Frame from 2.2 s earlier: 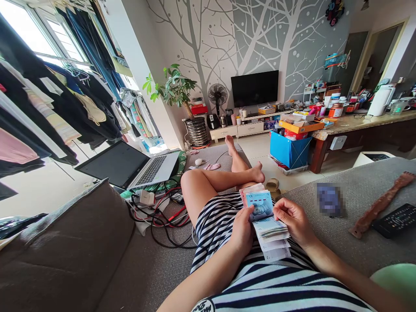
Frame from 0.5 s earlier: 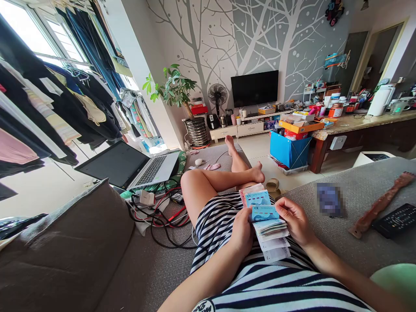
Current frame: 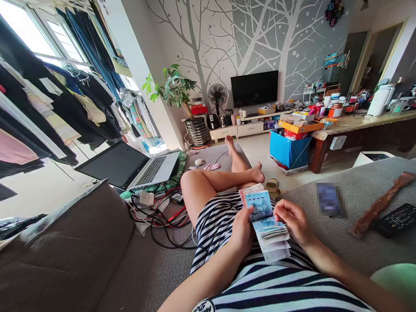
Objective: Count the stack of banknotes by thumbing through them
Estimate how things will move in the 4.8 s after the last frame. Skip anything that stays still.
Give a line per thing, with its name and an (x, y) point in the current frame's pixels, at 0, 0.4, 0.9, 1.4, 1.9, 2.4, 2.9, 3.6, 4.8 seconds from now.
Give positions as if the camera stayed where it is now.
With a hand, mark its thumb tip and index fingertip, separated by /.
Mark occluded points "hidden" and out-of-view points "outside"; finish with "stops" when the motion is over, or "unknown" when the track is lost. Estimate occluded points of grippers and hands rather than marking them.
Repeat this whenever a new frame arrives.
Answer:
right hand: (276, 207)/(277, 220) (268, 206)/(279, 213) (271, 203)/(280, 214) (272, 204)/(274, 211) (275, 206)/(275, 214) (272, 210)/(275, 222) (270, 206)/(280, 209) (273, 202)/(279, 213) (279, 203)/(275, 214)

